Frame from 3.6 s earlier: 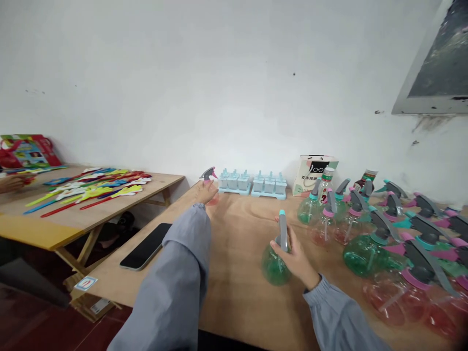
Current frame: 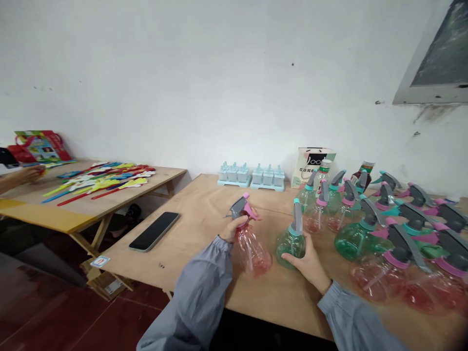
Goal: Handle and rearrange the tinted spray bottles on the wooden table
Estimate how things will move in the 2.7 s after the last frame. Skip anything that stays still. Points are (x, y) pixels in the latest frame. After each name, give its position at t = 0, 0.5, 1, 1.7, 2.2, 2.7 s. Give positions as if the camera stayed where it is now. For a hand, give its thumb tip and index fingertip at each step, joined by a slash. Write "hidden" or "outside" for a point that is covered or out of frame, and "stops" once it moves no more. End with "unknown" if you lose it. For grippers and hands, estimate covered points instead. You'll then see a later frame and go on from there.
pink spray bottle: (252, 244) (254, 242) (255, 243) (215, 226) (212, 189) (214, 184)
green spray bottle: (291, 244) (291, 244) (290, 243) (291, 242) (279, 240) (275, 241)
left hand: (248, 217)/(253, 215) (252, 217)/(255, 216) (248, 218)/(250, 217) (221, 214)/(217, 208) (217, 188)/(211, 184) (235, 193)/(235, 186)
right hand: (282, 252)/(294, 232) (282, 251)/(294, 233) (282, 250)/(294, 233) (282, 250)/(295, 232) (271, 256)/(286, 239) (271, 256)/(281, 236)

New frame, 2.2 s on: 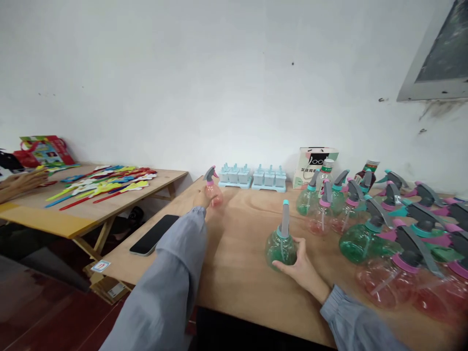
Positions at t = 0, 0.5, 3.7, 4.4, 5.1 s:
green spray bottle: (282, 244) (278, 245) hidden (199, 197) (199, 197)
pink spray bottle: (322, 214) (322, 214) (282, 230) (263, 239) (253, 244)
left hand: (218, 190)/(213, 186) (236, 195)/(236, 188) unknown
right hand: (274, 260)/(289, 242) (274, 260)/(284, 239) (275, 244)/(288, 223) (280, 235)/(287, 216) (296, 204)/(317, 200)

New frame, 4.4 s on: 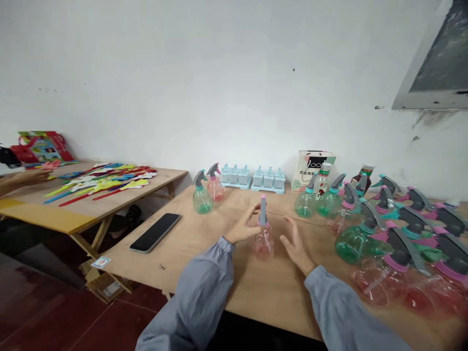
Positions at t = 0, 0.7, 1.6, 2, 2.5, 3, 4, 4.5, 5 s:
pink spray bottle: (263, 237) (253, 241) (250, 249) (255, 251) (250, 249) (201, 236) (187, 211) stops
green spray bottle: (306, 201) (298, 198) (291, 236) (291, 236) (291, 236) (291, 235) (285, 238) (267, 254) (267, 254)
left hand: (267, 227)/(266, 203) (258, 218)/(260, 207) (255, 212)/(257, 214) (255, 212)/(255, 219) (250, 213)/(252, 217) (215, 214)/(214, 207) (221, 210)/(200, 194) (283, 236)/(282, 232) (279, 251)/(277, 216)
right hand: (278, 234)/(285, 217) (293, 205)/(314, 202) (284, 246)/(295, 229) (283, 246)/(295, 228) (282, 246)/(295, 228) (283, 245)/(296, 228) (282, 248)/(290, 230) (327, 285)/(327, 267) unknown

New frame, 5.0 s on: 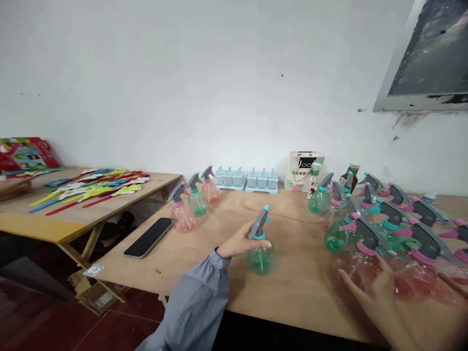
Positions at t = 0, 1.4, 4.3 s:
green spray bottle: (260, 251) (253, 253) (168, 233)
pink spray bottle: hidden (287, 221) (254, 244)
left hand: (271, 247)/(270, 215) (245, 216)/(250, 216) (253, 208)/(256, 206)

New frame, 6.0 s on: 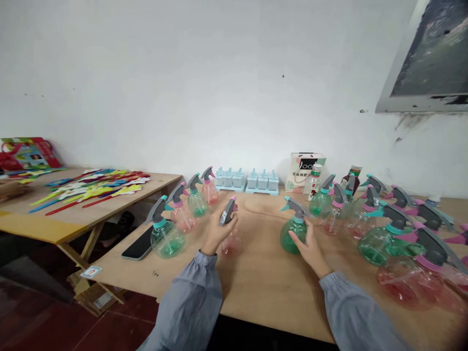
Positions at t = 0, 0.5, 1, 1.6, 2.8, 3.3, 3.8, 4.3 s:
pink spray bottle: (229, 233) (231, 209) (226, 191) stops
green spray bottle: (294, 232) (294, 233) (287, 232) (265, 240) (259, 259) (258, 259) (217, 225) hidden
pink spray bottle: (333, 215) (333, 215) (333, 215) (333, 215) (328, 213) (328, 213) (317, 214) (299, 223)
left hand: (240, 214)/(237, 210) (236, 219)/(226, 209) (237, 190)/(226, 189) (277, 227)/(262, 208) (254, 223)/(256, 223) (255, 222)/(258, 221) (226, 208)/(221, 202) unknown
right hand: (292, 231)/(301, 218) (290, 233)/(300, 219) (285, 236)/(294, 217) (269, 254)/(271, 228) (316, 220)/(338, 212) (317, 220)/(341, 213) (305, 223)/(326, 212) (290, 234)/(303, 220)

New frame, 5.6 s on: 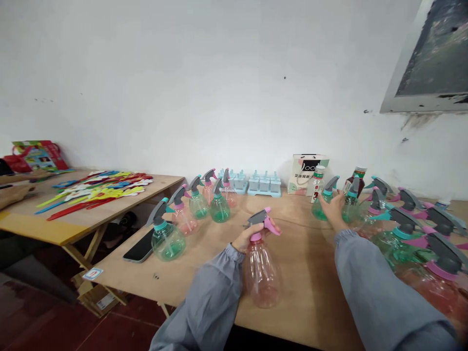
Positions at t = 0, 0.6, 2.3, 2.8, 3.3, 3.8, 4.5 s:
pink spray bottle: (262, 268) (260, 273) (205, 219) stops
green spray bottle: (323, 202) (318, 216) (280, 255) (268, 263) (257, 262) (254, 264) (258, 266)
pink spray bottle: (426, 280) (426, 280) (426, 280) (364, 253) (324, 235) (296, 223) (295, 225)
left hand: (262, 222)/(269, 227) (262, 224)/(271, 229) (296, 248)/(277, 211) (271, 233)/(267, 215) (252, 216)/(255, 212) (253, 215)/(260, 221) (252, 213)/(262, 221)
right hand: (317, 193)/(335, 189) (313, 211)/(324, 204) (277, 261)/(283, 235) unknown

